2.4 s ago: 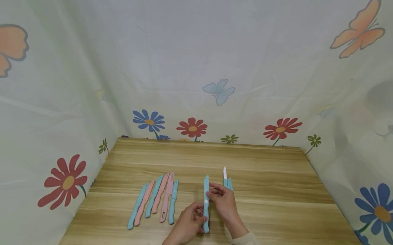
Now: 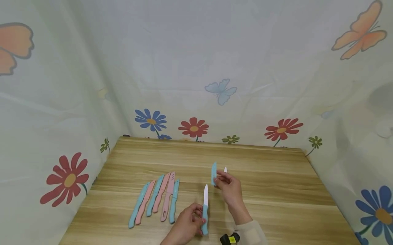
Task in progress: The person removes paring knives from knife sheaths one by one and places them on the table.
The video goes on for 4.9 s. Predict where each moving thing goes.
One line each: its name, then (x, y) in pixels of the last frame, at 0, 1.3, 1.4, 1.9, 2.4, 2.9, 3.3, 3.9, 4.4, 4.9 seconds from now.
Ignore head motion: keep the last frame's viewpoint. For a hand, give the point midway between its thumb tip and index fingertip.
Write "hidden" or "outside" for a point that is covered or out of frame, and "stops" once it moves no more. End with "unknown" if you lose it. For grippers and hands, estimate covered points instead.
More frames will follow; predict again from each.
blue paring knife with white blade: (206, 210) (205, 204) (204, 203) (204, 190) (207, 186) (208, 184) (210, 182) stops
blue knife sheath: (214, 174) (216, 178) (217, 179) (224, 180) (220, 185) (216, 187) stops
left hand: (207, 213) (208, 208) (208, 206) (207, 191) (210, 187) stops
right hand: (217, 174) (219, 178) (221, 178) (227, 179) (224, 183) (220, 186) (219, 187) stops

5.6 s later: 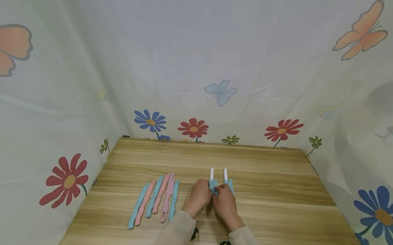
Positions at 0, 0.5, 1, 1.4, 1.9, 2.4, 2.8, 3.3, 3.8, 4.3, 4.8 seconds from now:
blue paring knife with white blade: (174, 203) (174, 203) (174, 203) (176, 203) (178, 204) (180, 204) (181, 203) (181, 206) (182, 205) (185, 205) (188, 203)
blue knife sheath: (176, 189) (176, 189) (176, 189) (176, 189) (176, 189) (180, 189) (181, 190) (180, 192) (182, 190) (184, 190) (189, 187)
left hand: (212, 186) (211, 187) (204, 187) (195, 192) (188, 197) (189, 198) (189, 196) (185, 197) (185, 195) (188, 197) (192, 200)
right hand: (217, 189) (214, 188) (206, 191) (198, 196) (190, 201) (187, 202) (186, 203) (187, 205) (190, 203) (193, 202) (197, 199)

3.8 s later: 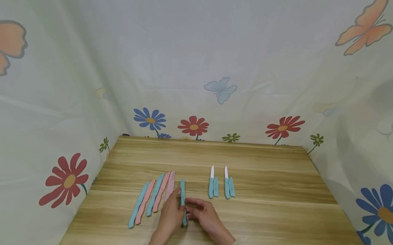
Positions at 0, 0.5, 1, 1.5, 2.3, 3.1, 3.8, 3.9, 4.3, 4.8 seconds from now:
blue paring knife with white blade: (183, 204) (186, 204) (189, 202) (193, 203) (202, 208) (204, 208) stops
blue knife sheath: (182, 189) (185, 189) (190, 186) (194, 186) (203, 191) (206, 192) stops
left hand: (186, 194) (188, 196) (193, 198) (197, 200) (206, 206) (208, 209) stops
right hand: (190, 202) (194, 200) (197, 198) (201, 193) (207, 189) (211, 184) stops

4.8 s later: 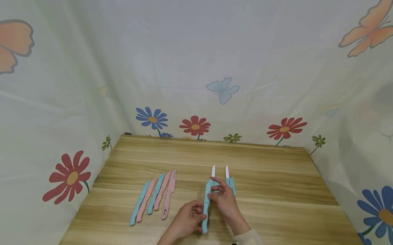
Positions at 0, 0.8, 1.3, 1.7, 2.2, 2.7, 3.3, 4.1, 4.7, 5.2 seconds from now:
blue paring knife with white blade: (206, 208) (207, 209) (208, 209) (208, 210) (208, 214) (206, 212) (198, 199) (196, 192) stops
blue knife sheath: (208, 191) (209, 190) (211, 186) (213, 185) (220, 180) (221, 181) (221, 184) (206, 193) (202, 197) (201, 198)
left hand: (209, 209) (210, 210) (210, 211) (210, 213) (210, 216) (208, 214) (201, 200) (199, 192) stops
right hand: (212, 184) (213, 182) (216, 180) (217, 177) (224, 173) (225, 175) (225, 177) (210, 187) (206, 190) (205, 191)

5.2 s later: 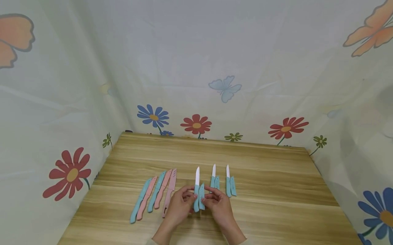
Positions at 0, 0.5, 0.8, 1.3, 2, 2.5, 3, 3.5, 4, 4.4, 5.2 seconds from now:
blue paring knife with white blade: (196, 189) (197, 189) (197, 189) (197, 189) (196, 185) (195, 186) (195, 184) (195, 182) stops
blue knife sheath: (201, 197) (201, 196) (202, 196) (202, 196) (200, 192) (200, 191) (200, 190) (199, 187) stops

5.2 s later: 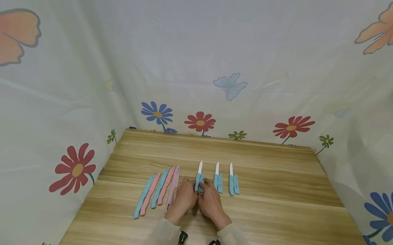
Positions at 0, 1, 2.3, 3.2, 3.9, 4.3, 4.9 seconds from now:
pink knife with slotted sheath: (173, 189) (173, 189) (173, 189) (179, 186) (180, 190) (180, 191) (183, 189)
left hand: (201, 184) (200, 183) (185, 188) (183, 189) (181, 188) (182, 188) (185, 187)
right hand: (203, 186) (203, 184) (189, 195) (185, 198) (185, 199) (185, 199) (188, 197)

